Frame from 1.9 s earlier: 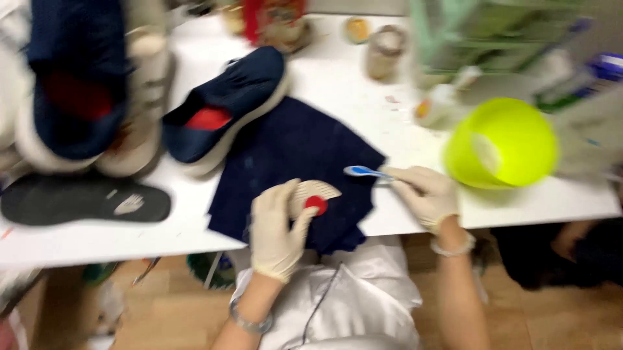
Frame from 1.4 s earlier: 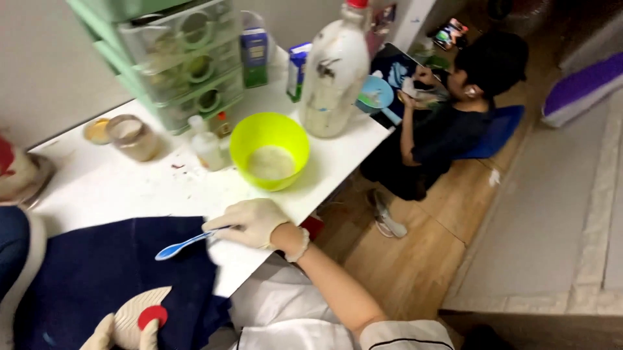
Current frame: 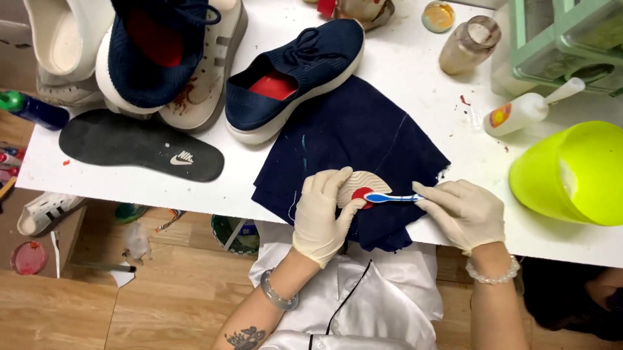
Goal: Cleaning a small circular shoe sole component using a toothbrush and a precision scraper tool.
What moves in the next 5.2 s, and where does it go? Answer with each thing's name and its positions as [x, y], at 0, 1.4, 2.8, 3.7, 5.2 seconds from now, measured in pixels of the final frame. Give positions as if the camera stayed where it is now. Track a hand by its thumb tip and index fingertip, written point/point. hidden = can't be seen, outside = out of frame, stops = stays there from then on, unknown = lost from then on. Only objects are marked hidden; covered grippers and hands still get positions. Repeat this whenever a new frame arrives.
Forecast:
blue and white toothbrush: [421, 198] [433, 196] [401, 168] [414, 164] [441, 194]
right hand: [421, 201]/[417, 189] [433, 201]/[428, 186] [387, 178]/[388, 159] [397, 172]/[400, 152] [432, 194]/[438, 183]

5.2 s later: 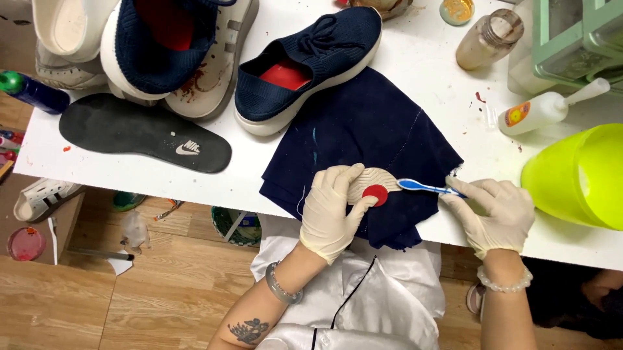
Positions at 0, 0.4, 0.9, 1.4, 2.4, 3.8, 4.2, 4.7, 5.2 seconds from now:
blue and white toothbrush: [453, 192] [440, 183] [444, 176] [451, 179] [427, 168] [441, 152] [431, 162] [437, 160] [441, 153]
right hand: [443, 192]/[450, 180] [433, 184]/[439, 171] [434, 179]/[439, 165] [442, 181]/[448, 167] [413, 171]/[414, 155] [422, 159]/[432, 144] [412, 171]/[421, 155] [418, 171]/[430, 150] [423, 163]/[433, 145]

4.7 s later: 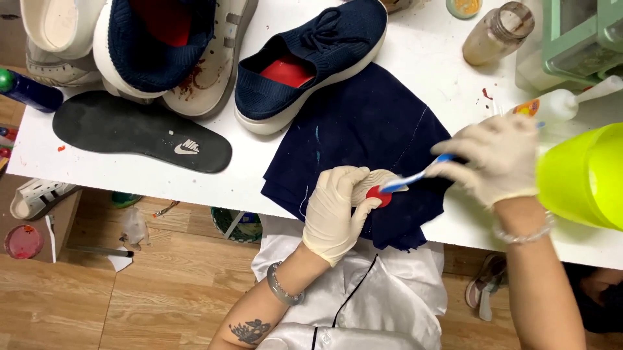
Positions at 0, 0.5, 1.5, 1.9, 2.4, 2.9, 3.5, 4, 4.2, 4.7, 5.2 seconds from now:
blue and white toothbrush: [443, 160] [447, 153] [445, 151] [429, 162] [436, 152] [437, 147] [422, 155] [448, 168] [456, 174] [463, 188] [469, 191]
right hand: [423, 172]/[435, 150] [428, 163]/[438, 145] [424, 159]/[438, 144] [410, 174]/[424, 156] [415, 162]/[429, 146] [415, 157]/[429, 140] [400, 167]/[413, 151] [427, 174]/[440, 165] [435, 174]/[451, 171] [445, 184]/[454, 188] [451, 186]/[457, 191]

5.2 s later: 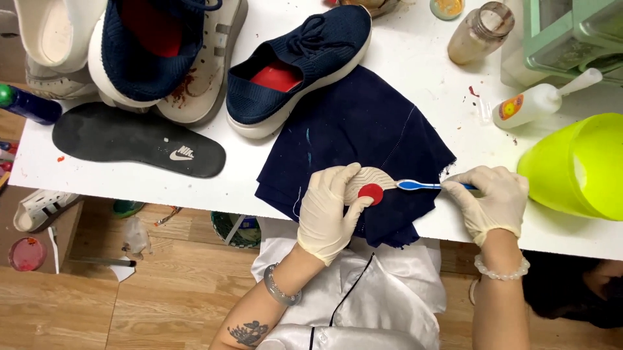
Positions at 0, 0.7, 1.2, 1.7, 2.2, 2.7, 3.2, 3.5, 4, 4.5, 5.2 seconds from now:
blue and white toothbrush: [459, 187] [454, 171] stops
metal tweezers: hidden hidden outside [464, 203] [465, 216] [440, 210] [435, 221] [435, 217] [436, 218] [433, 218] [428, 224]
left hand: [371, 196]/[356, 166] [368, 196]/[354, 164] [370, 195]/[355, 163] [376, 197]/[360, 166] [376, 194]/[362, 171] [370, 192]/[377, 167] stops
right hand: [442, 182]/[448, 187] [535, 132]/[551, 106] outside [465, 210]/[476, 179] [450, 227]/[463, 195] [424, 201]/[420, 187] [411, 200]/[404, 195] [414, 197]/[406, 194] [404, 191]/[414, 192] [400, 188]/[410, 191] [401, 190]/[404, 197]

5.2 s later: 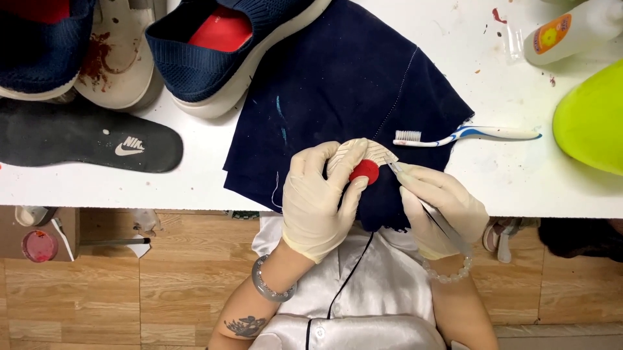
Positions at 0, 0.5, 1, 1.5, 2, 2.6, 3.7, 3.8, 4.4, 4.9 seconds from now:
metal tweezers: [430, 210] [432, 208] [434, 206] [431, 207] [442, 205] [447, 203] [434, 199] [434, 198] [431, 200] [428, 199]
right hand: [396, 168]/[400, 178] [394, 175]/[397, 172] [395, 174]/[403, 172] [396, 172]/[399, 173] [410, 174]/[411, 172] [420, 172]/[420, 171] [403, 165]/[404, 167] [405, 164]/[404, 167] [399, 168]/[399, 169] [397, 169]/[398, 170]

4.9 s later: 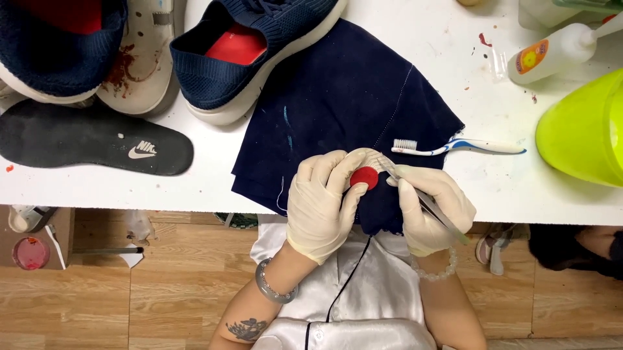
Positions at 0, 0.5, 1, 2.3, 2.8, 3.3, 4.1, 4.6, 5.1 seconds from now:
metal tweezers: [425, 201] [432, 219] [419, 254] [420, 270] [420, 267] [463, 239] [420, 220] [413, 215] [408, 221]
right hand: [397, 173]/[397, 175] [395, 189]/[402, 192] [397, 233]/[392, 225] [411, 266]/[400, 253] [401, 256]/[402, 243] [438, 228]/[452, 224] [400, 206]/[392, 200] [396, 199]/[386, 199] [395, 198]/[382, 202]

